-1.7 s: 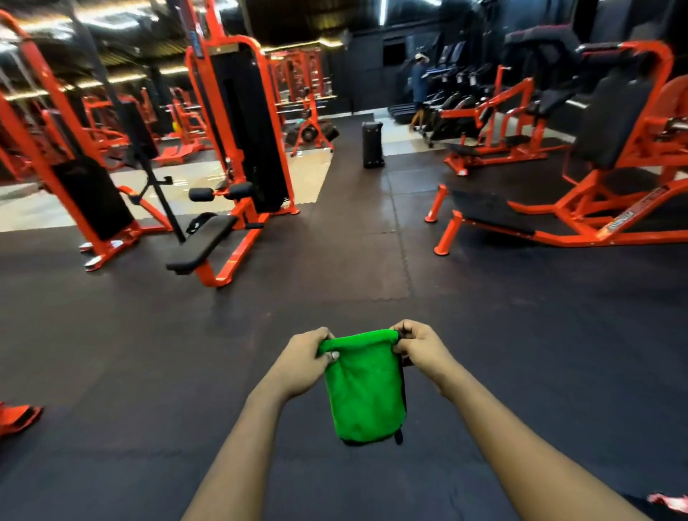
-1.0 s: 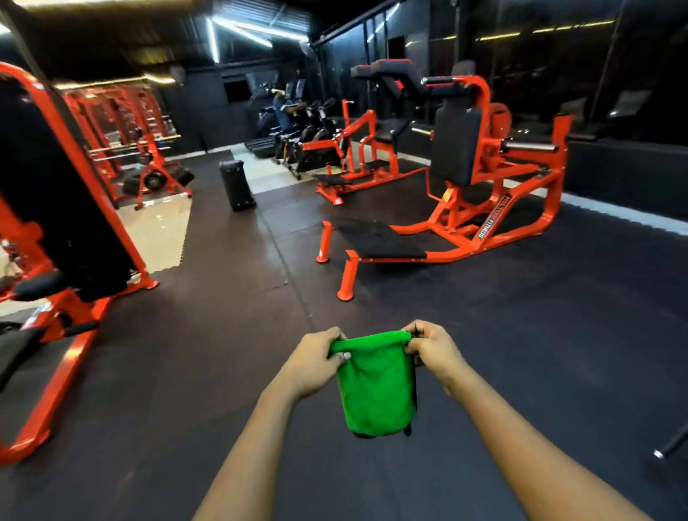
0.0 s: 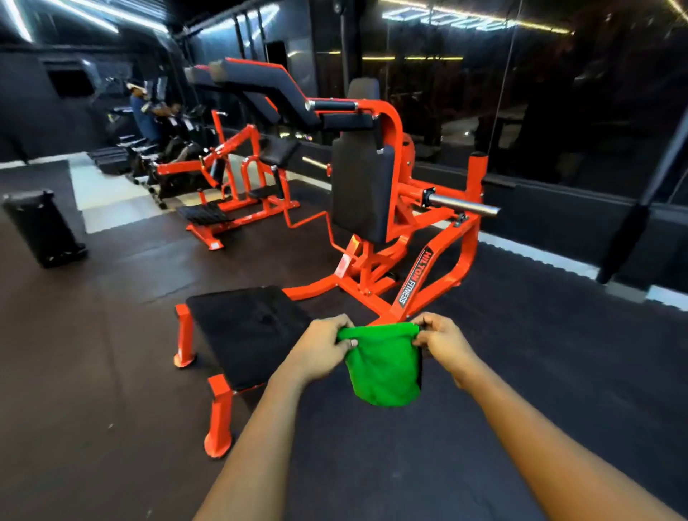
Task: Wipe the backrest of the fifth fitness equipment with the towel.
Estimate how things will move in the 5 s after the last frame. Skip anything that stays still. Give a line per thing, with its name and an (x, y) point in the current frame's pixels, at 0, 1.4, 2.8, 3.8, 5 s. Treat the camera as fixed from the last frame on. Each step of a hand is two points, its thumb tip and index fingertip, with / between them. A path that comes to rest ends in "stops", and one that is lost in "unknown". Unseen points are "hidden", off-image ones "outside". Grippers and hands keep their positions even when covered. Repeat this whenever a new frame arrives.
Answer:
green towel: (384, 364) (366, 255) (326, 205) (318, 199) (343, 146)
left hand: (353, 336)/(352, 333) (364, 241)/(361, 241) (321, 186)/(319, 189) (314, 181)/(312, 182) (335, 139)/(342, 138)
right hand: (419, 340)/(409, 331) (379, 251)/(378, 251) (328, 192)/(329, 191) (320, 192)/(324, 189) (338, 147)/(335, 136)

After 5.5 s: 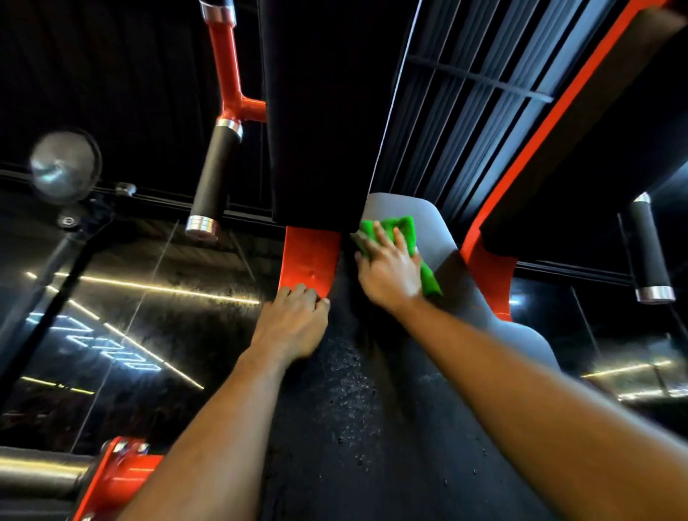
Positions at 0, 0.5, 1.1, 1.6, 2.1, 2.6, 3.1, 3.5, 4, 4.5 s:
green towel: (398, 256) (413, 222) (427, 256) (475, 338) (437, 266) (441, 327) (437, 333) (463, 331) (446, 320) (453, 333)
left hand: (311, 290)/(311, 300) (320, 297)/(315, 310) (324, 298)/(318, 311) (327, 300)/(320, 306) (331, 302)/(314, 304) (322, 292)/(309, 303) (341, 307)/(309, 297) (337, 318)/(311, 302) (343, 317)/(309, 298) (345, 321)/(310, 296)
right hand: (359, 256)/(358, 234) (393, 223)/(393, 202) (406, 246)/(408, 219) (448, 329)/(458, 295) (411, 260)/(416, 235) (411, 310)/(421, 281) (408, 328)/(415, 288) (449, 318)/(452, 285) (419, 318)/(424, 280) (431, 333)/(428, 293)

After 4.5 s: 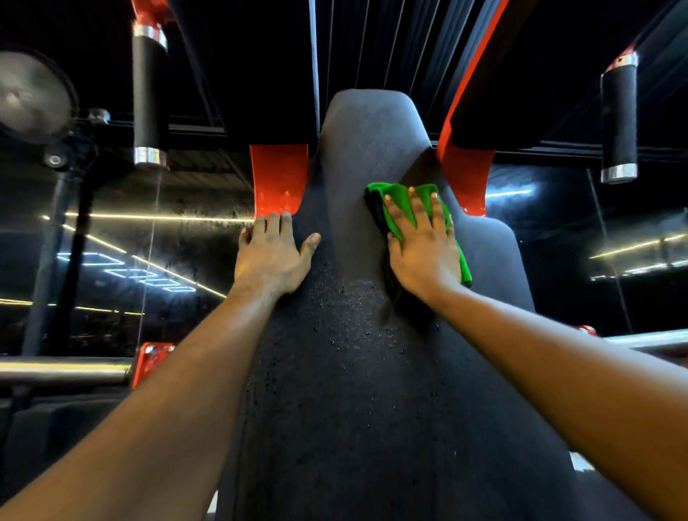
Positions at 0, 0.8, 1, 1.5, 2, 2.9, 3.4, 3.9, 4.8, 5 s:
green towel: (417, 233) (469, 248) (458, 253) (479, 247) (487, 233) (514, 287) (513, 329) (460, 297) (396, 284) (422, 222)
left hand: (313, 234)/(281, 213) (357, 248)/(339, 211) (392, 245)/(382, 209) (391, 254)/(379, 216) (391, 254)/(380, 214) (403, 264)/(393, 230) (398, 266)/(392, 234) (291, 300)/(283, 266) (267, 308)/(246, 278) (264, 308)/(247, 277)
right hand: (396, 236)/(394, 198) (440, 248)/(450, 213) (446, 259)/(440, 222) (465, 252)/(464, 219) (483, 234)/(488, 205) (492, 276)/(508, 243) (496, 332)/(499, 289) (443, 299)/(435, 253) (396, 289)/(368, 256) (402, 231)/(398, 194)

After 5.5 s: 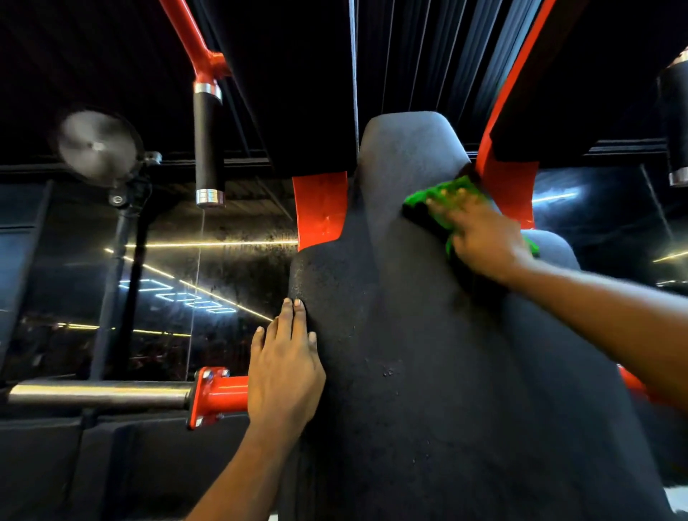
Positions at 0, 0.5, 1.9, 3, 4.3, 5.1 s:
green towel: (464, 223) (404, 362) (327, 277) (335, 401) (303, 305) (361, 307)
left hand: (308, 336)/(297, 302) (294, 336)/(298, 301) (371, 254)/(345, 228) (380, 381)/(351, 337) (333, 290)/(314, 262) (410, 309)/(402, 267)
right hand: (458, 237)/(428, 203) (394, 394)/(356, 359) (443, 285)/(445, 250) (444, 285)/(447, 250) (445, 285)/(450, 251) (469, 284)/(479, 255)

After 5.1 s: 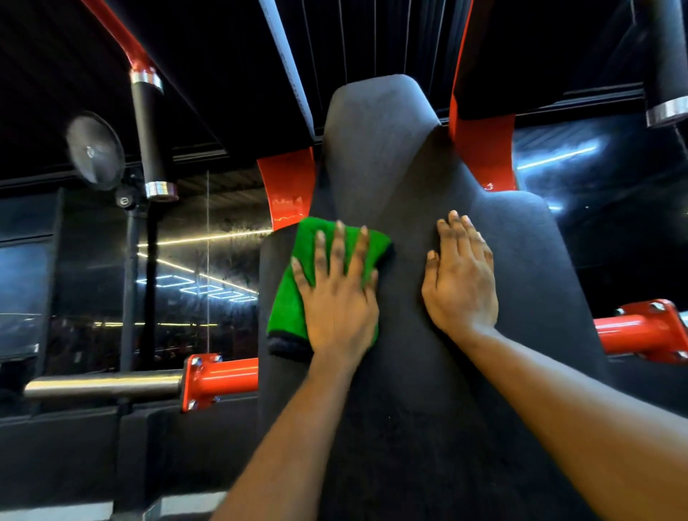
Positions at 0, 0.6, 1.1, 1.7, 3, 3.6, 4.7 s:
green towel: (326, 286) (329, 331) (381, 241) (331, 303) (392, 364) (582, 365) outside
left hand: (375, 284)/(364, 242) (281, 250)/(301, 240) (280, 294)/(281, 267) (260, 281)/(282, 267) (274, 331)/(277, 300) (294, 357)/(276, 320) (371, 413)/(346, 364)
right hand: (436, 254)/(446, 223) (320, 328)/(345, 285) (375, 211)/(375, 196) (294, 320)/(298, 270) (351, 397)/(348, 345) (547, 373)/(555, 330) outside

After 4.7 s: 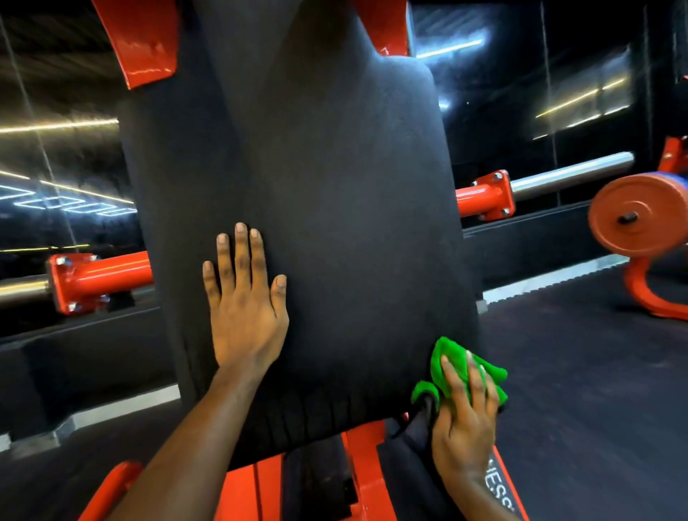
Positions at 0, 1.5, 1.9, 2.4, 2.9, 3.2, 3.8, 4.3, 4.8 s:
green towel: (457, 395) (367, 365) (325, 404) (240, 355) (215, 282) (243, 440) (234, 441) (388, 406) (219, 448)
left hand: (275, 277)/(246, 236) (251, 284)/(248, 246) (192, 318)/(201, 285) (94, 443)/(96, 420) outside/(101, 520) outside/(98, 515) outside/(98, 508) outside/(96, 512) (114, 494)/(97, 512)
right hand: (445, 395)/(446, 360) (349, 359)/(340, 311) (305, 427)/(284, 386) (220, 384)/(180, 348) (191, 310)/(155, 266) (226, 484)/(181, 471) (217, 478)/(175, 453) (363, 436)/(355, 379) (206, 484)/(172, 438)

